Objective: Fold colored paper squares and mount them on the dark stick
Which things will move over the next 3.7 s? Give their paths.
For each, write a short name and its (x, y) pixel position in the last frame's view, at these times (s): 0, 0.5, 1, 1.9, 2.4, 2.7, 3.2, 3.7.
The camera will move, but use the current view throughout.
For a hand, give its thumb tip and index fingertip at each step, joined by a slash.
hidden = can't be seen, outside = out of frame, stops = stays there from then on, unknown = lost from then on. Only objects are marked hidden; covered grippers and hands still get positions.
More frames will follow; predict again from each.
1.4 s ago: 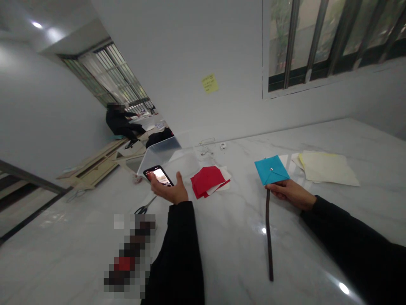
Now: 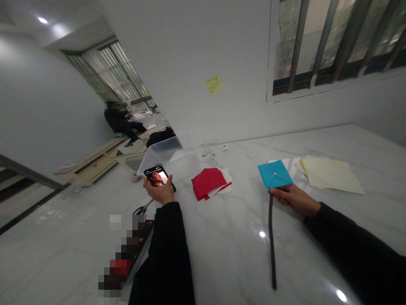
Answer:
blue paper square: (275, 175) (275, 175) (275, 175) (275, 175) (275, 174) (274, 174) (279, 170) (274, 165)
dark stick: (271, 240) (272, 239) (272, 239) (271, 240) (272, 240) (272, 240) (268, 228) (259, 218)
small metal pin: (275, 174) (275, 174) (275, 174) (275, 174) (275, 173) (275, 174) (279, 169) (274, 165)
left hand: (171, 176)/(147, 179) (172, 175)/(148, 179) (172, 176)/(148, 178) (172, 176)/(148, 179) (171, 176)/(148, 180) (172, 176)/(148, 180) (257, 185)/(254, 179) (270, 192)/(271, 190)
right hand: (270, 191)/(276, 197) (270, 191)/(277, 197) (270, 191)/(276, 198) (270, 191)/(276, 198) (269, 191)/(276, 198) (270, 191)/(276, 198) (272, 185)/(275, 193) (277, 182)/(278, 186)

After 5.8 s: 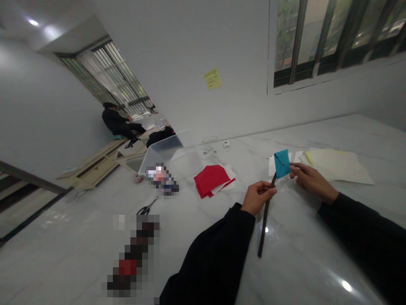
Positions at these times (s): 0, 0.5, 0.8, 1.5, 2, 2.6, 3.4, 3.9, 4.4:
blue paper square: (282, 164) (274, 156) (276, 156) (274, 164) (263, 176) (262, 179) (268, 173) (267, 175) (264, 179)
dark stick: (265, 214) (263, 209) (272, 215) (278, 231) (280, 246) (279, 248) (289, 242) (295, 243) (296, 244)
small metal pin: (283, 164) (275, 156) (277, 156) (274, 163) (262, 176) (262, 179) (269, 172) (267, 174) (264, 179)
left hand: (280, 191)/(276, 188) (272, 185)/(271, 183) (276, 189)/(275, 187) (264, 181)/(262, 175) (263, 178)/(264, 180) (262, 178)/(264, 178) (265, 185)/(263, 179) (259, 175)/(262, 173) (263, 179)/(263, 179)

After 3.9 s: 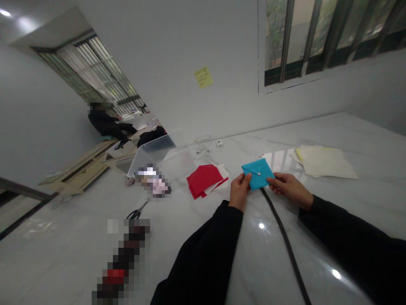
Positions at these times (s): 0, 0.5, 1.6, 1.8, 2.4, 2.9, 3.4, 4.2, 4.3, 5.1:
blue paper square: (259, 174) (256, 178) (260, 182) (258, 180) (249, 173) (247, 170) (253, 173) (256, 171) (257, 172) (260, 173)
small metal pin: (259, 173) (256, 178) (262, 183) hidden hidden hidden hidden hidden hidden hidden
left hand: (251, 174)/(254, 172) (255, 178)/(255, 178) (262, 182)/(260, 180) (257, 179)/(256, 177) (243, 171)/(245, 173) (251, 176)/(246, 173) (258, 184)/(251, 174) (245, 173)/(248, 177) (244, 173)/(245, 174) (244, 176)/(243, 172)
right hand: (266, 179)/(270, 185) (264, 184)/(266, 190) (264, 184)/(264, 186) (267, 180)/(267, 182) (270, 172)/(269, 174) (269, 169)/(267, 170) (262, 173)/(267, 161) (271, 170)/(271, 166) (271, 174)/(266, 167) (272, 172)/(267, 165)

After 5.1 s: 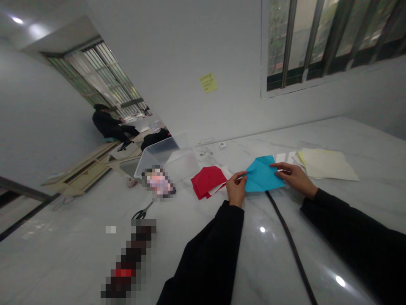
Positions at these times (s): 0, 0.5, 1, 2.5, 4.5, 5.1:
blue paper square: (263, 175) (261, 174) (261, 172) (205, 178) stops
cream paper square: (329, 164) (329, 164) (329, 164) (329, 164) (275, 175) (265, 183)
left hand: (248, 177)/(247, 173) (247, 178)/(243, 170) (244, 174)/(240, 169) (229, 175)/(225, 168) (260, 184)/(250, 171) (248, 177)/(252, 176)
right hand: (275, 173)/(270, 166) (275, 171)/(272, 166) (277, 169)/(275, 165) (270, 177)/(267, 176) (287, 167)/(284, 168) (272, 178)/(271, 179)

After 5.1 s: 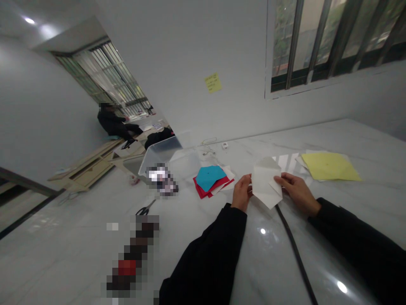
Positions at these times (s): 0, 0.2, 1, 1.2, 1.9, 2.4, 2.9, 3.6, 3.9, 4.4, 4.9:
cream paper square: (267, 183) (267, 186) (266, 186) (266, 187) (265, 189) (265, 190) (264, 192) (265, 192) (262, 192) (259, 190) (266, 195)
left hand: (250, 177)/(255, 176) (258, 182)/(258, 180) (260, 183)/(255, 181) (262, 184)/(257, 181) (263, 186)/(259, 180) (265, 187)/(260, 180) (266, 189)/(262, 182) (267, 190)/(263, 183) (264, 189)/(260, 182) (260, 186)/(257, 181) (270, 192)/(265, 183)
right hand: (275, 178)/(274, 179) (273, 179)/(272, 182) (271, 183)/(267, 184) (271, 183)/(267, 184) (270, 185)/(268, 189) (270, 185)/(269, 190) (269, 187)/(269, 191) (274, 180)/(275, 193) (271, 186)/(273, 198) (270, 193)/(279, 202) (270, 192)/(266, 192)

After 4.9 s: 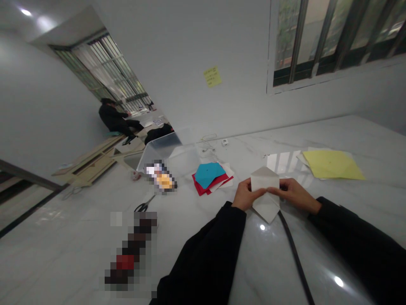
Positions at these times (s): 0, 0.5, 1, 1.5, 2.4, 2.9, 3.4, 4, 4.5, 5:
cream paper square: (265, 193) (269, 190) (272, 177) (270, 179) (260, 176) (259, 175) (259, 175) (263, 177) (266, 180) (269, 179)
left hand: (269, 191)/(264, 181) (265, 186)/(262, 178) (273, 196)/(273, 185) (269, 187)/(262, 177) (257, 180)/(250, 172) (258, 181)/(250, 173) (257, 180)/(254, 176) (261, 182)/(257, 177) (263, 182)/(253, 174) (260, 182)/(247, 176)
right hand: (269, 191)/(265, 190) (270, 186)/(270, 189) (274, 178)/(276, 185) (271, 180)/(274, 187) (267, 191)/(270, 201) (265, 195)/(270, 200) (266, 192)/(271, 201) (271, 181)/(275, 190) stops

